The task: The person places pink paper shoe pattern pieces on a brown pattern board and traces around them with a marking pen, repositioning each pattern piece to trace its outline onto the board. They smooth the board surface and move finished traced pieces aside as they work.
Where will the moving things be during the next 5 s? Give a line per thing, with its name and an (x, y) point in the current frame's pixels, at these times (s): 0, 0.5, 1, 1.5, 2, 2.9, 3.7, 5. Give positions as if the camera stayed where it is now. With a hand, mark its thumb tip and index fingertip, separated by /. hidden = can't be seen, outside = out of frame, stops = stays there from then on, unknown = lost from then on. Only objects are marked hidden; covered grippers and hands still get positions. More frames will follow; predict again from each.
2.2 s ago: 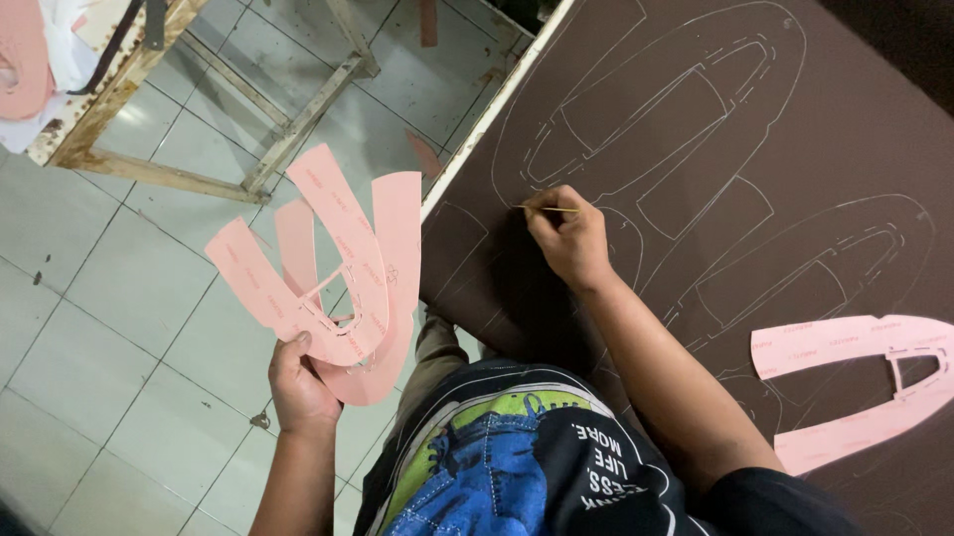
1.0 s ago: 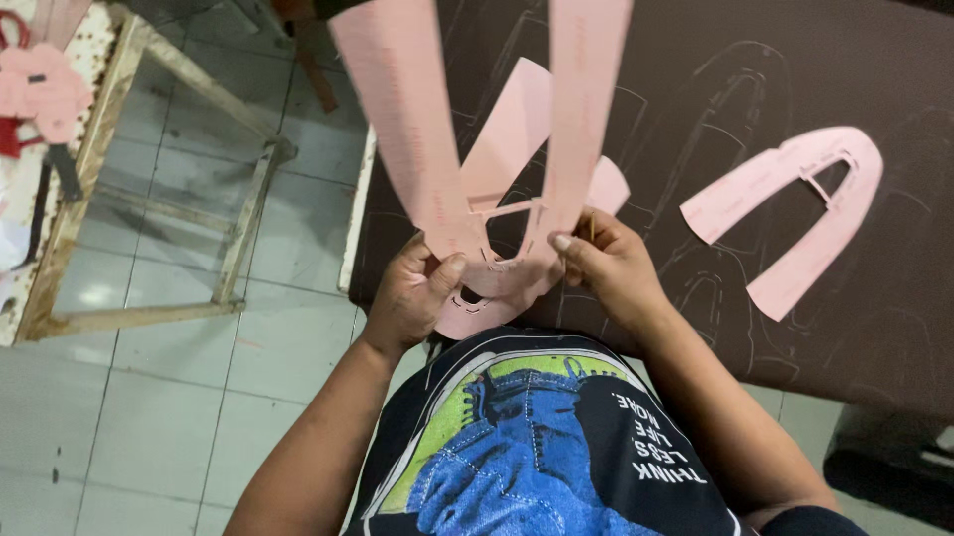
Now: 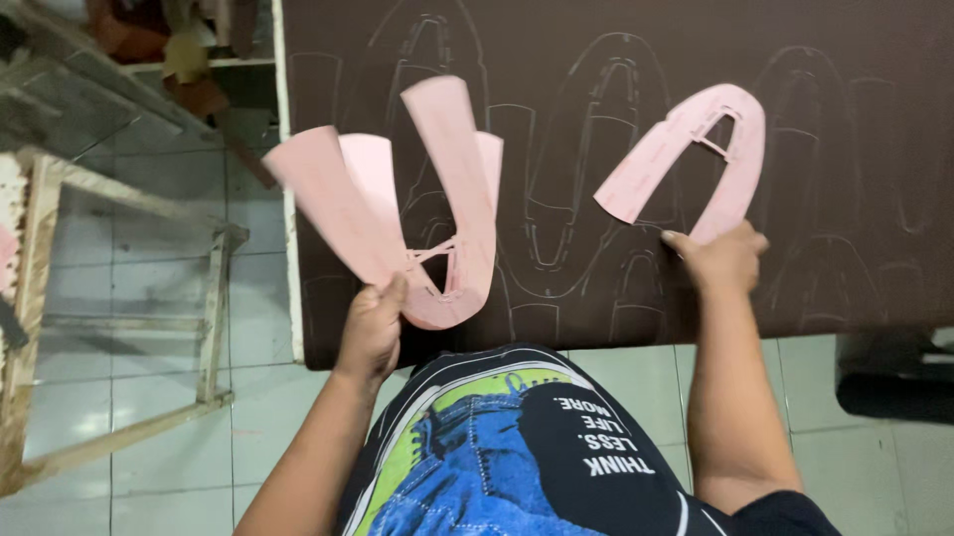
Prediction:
pink U-shaped shoe pattern marked 38: (432, 223) (452, 227) (479, 224) (480, 202) (474, 229) (632, 293) (636, 277) (681, 350)
pink U-shaped shoe pattern with red print: (405, 211) (363, 214) (309, 247) (179, 363) (191, 286) (308, 255) (290, 262) (301, 281)
pink U-shaped shoe pattern with red print: (698, 164) (714, 103) (393, 206) (195, 319) (161, 277) (364, 257) (343, 275) (320, 276)
thin yellow marking pen: hidden (752, 201) (639, 213) (540, 223) hidden hidden (711, 317) (734, 377)
left hand: (399, 273)/(421, 266) (341, 265)/(368, 251) (308, 321)/(342, 280) (242, 356)/(236, 345) (252, 337)/(253, 308) (318, 304)/(322, 304) (272, 307)/(274, 273) (295, 351)/(301, 307)
right hand: (667, 237)/(740, 227) (727, 200)/(724, 205) (529, 244)/(527, 244) (528, 241)/(521, 232) (488, 251)/(537, 224) (647, 323)/(642, 328) (690, 293)/(682, 306) (706, 354)/(711, 367)

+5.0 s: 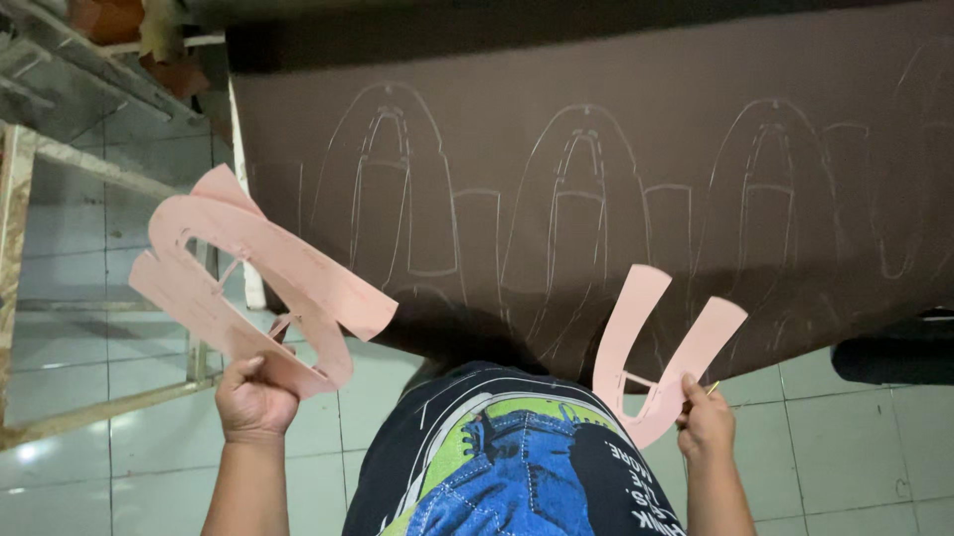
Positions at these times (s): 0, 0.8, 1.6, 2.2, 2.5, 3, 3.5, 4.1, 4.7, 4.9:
pink U-shaped shoe pattern marked 38: (660, 357) (751, 401) (550, 40) (675, 110) (649, 196) (513, 194) (366, 143) (363, 173) (366, 195) (365, 194)
pink U-shaped shoe pattern with red print: (246, 290) (275, 222) (266, 318) (280, 143) outside outside outside outside outside outside
pink U-shaped shoe pattern with red print: (265, 286) (313, 208) (304, 298) (314, 108) outside outside outside outside outside outside
thin yellow marking pen: (713, 389) (825, 430) outside (764, 104) (745, 185) (592, 160) (434, 133) hidden hidden hidden
left hand: (253, 355)/(264, 309) (294, 294)/(305, 257) (307, 378)/(287, 335) (323, 227)/(323, 202) (394, 13)/(368, 4) (339, 271)/(314, 234) (349, 269)/(328, 232) (346, 281)/(328, 247) (341, 304)/(323, 269) (341, 303)/(325, 270)
right hand: (685, 363)/(689, 377) (756, 380)/(753, 379) outside (734, 96)/(709, 95) (716, 182)/(703, 181) (566, 189)/(568, 187) (416, 138)/(426, 140) (482, 31)/outside outside outside

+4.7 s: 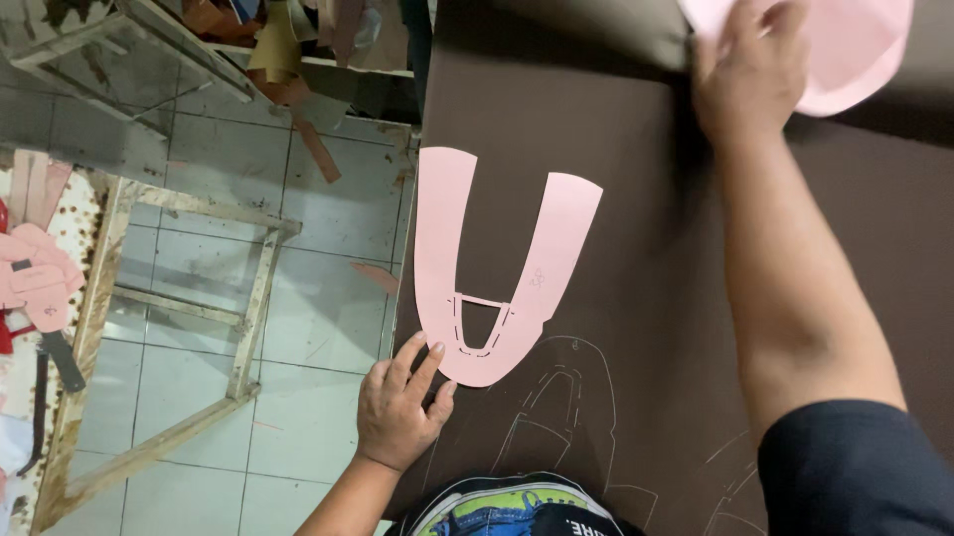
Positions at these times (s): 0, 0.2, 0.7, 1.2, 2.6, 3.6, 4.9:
pink U-shaped shoe pattern marked 38: (495, 271) (494, 270) (492, 274) (476, 272) (454, 271) (497, 247) (540, 213)
pink U-shaped shoe pattern with red print: (812, 45) (828, 31) (790, 55) (786, 134) (759, 105) (777, 224) (777, 224)
pink U-shaped shoe pattern with red print: (835, 22) (860, 5) (862, 21) (863, 61) (922, 184) stops
thin yellow marking pen: hidden hidden hidden hidden (862, 122) hidden (630, 235)
left hand: (450, 384)/(440, 346) (451, 383)/(441, 347) (446, 388)/(435, 350) (436, 384)/(427, 346) (418, 381)/(408, 346) (445, 356)/(445, 325) (449, 288)/(436, 243)
right hand: (692, 46)/outside (717, 18)/outside (823, 35)/(855, 29) (861, 173)/(829, 179) (821, 99)/(827, 102) (600, 279)/(597, 268) (587, 235)/(594, 226)

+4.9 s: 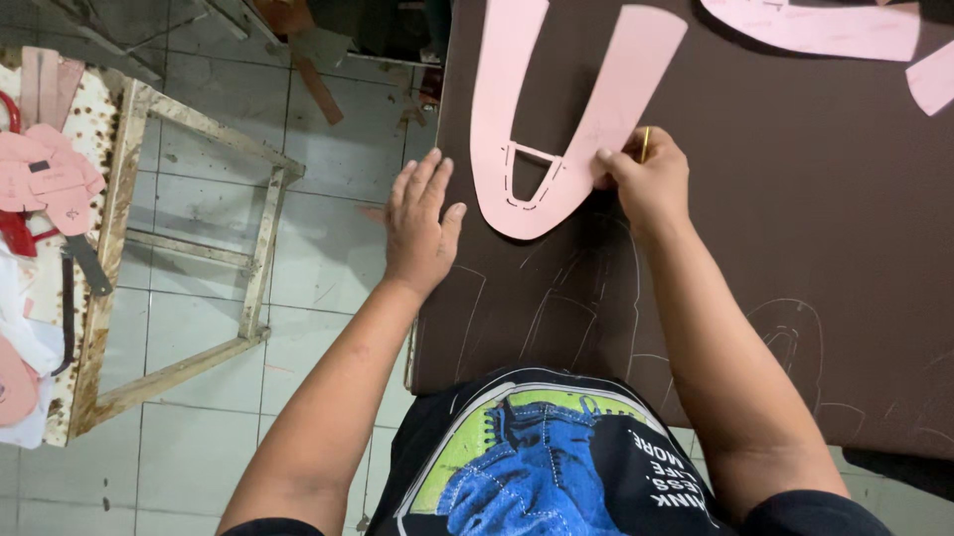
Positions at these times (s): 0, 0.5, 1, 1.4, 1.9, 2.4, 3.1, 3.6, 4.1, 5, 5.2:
pink U-shaped shoe pattern marked 38: (555, 127) (538, 137) (537, 137) (536, 140) (535, 143) (537, 142) (538, 141) (537, 144) (535, 142) (549, 130) (555, 131)
thin yellow marking pen: (644, 144) (624, 161) (623, 157) (620, 158) (613, 162) (615, 161) (614, 164) (613, 164) (611, 164) (511, 169) (482, 170)
left hand: (465, 205)/(451, 158) (460, 211)/(457, 170) (461, 214)/(458, 173) (457, 215)/(456, 175) (453, 217)/(455, 178) (462, 214)/(454, 176) (471, 216)/(456, 177) (464, 215)/(454, 176) (468, 218)/(456, 176) (521, 226)/(503, 189) (534, 245)/(520, 216)
right hand: (601, 146)/(608, 139) (588, 169)/(605, 154) (587, 167)/(603, 153) (583, 170)/(600, 171) (580, 172)/(599, 171) (580, 172)/(599, 171) (581, 172)/(602, 172) (580, 176)/(602, 175) (579, 174)/(602, 175) (518, 130)/(519, 132) (475, 178)/(478, 175)

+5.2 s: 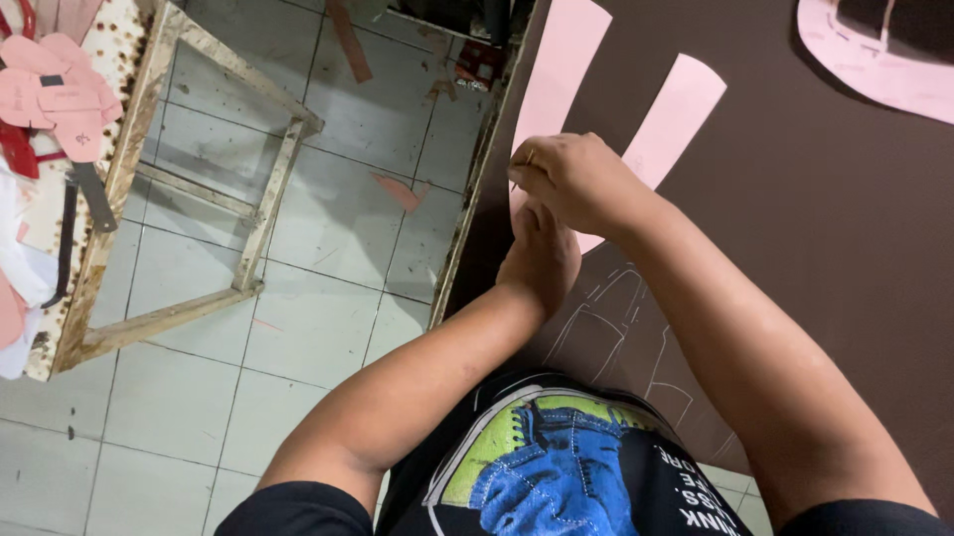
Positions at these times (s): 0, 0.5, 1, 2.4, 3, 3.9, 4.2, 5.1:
thin yellow marking pen: (525, 164) (550, 85) outside (579, 174) (577, 233) (614, 191) (645, 168) (746, 93)
left hand: (556, 247)/(546, 214) (536, 208)/(552, 156) (513, 195)/(556, 86) (518, 180)/(557, 77) (517, 229)/(554, 76) (536, 159)/(544, 89) (534, 184)/(617, 139) (547, 196)/(619, 157)
right hand: (516, 172)/(518, 168) (529, 59)/(520, 68) outside (577, 179)/(580, 171) (577, 236)/(575, 229) (619, 187)/(621, 181) (661, 93)/(663, 92) (740, 82)/(737, 81)

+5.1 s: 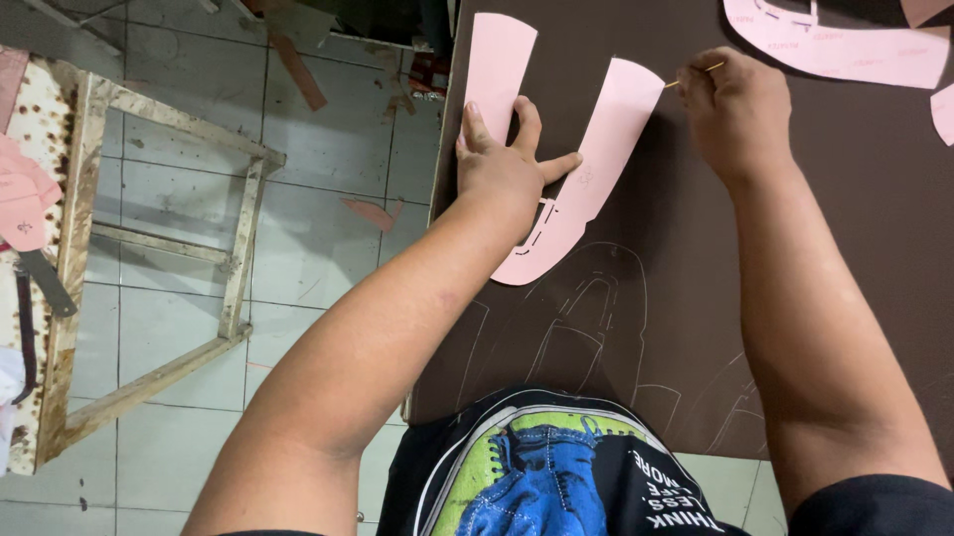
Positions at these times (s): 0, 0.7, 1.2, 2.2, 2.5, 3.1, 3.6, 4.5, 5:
thin yellow marking pen: (693, 76) hidden hidden (518, 212) (523, 216) (517, 240) (542, 247) (579, 218) (591, 200)
left hand: (512, 207)/(578, 156) (497, 199)/(576, 148) (490, 185)/(519, 89) (476, 201)/(513, 97) (479, 182)/(511, 95) (492, 223)/(497, 125) (502, 241)/(485, 137) stops
right hand: (685, 66)/(683, 65) (573, 270)/(569, 263) (492, 273)/(494, 266) (520, 223)/(518, 213) (524, 223)/(523, 213) (529, 259)/(523, 247) (547, 256)/(549, 246) (569, 215)/(572, 211) (585, 199)/(588, 196)

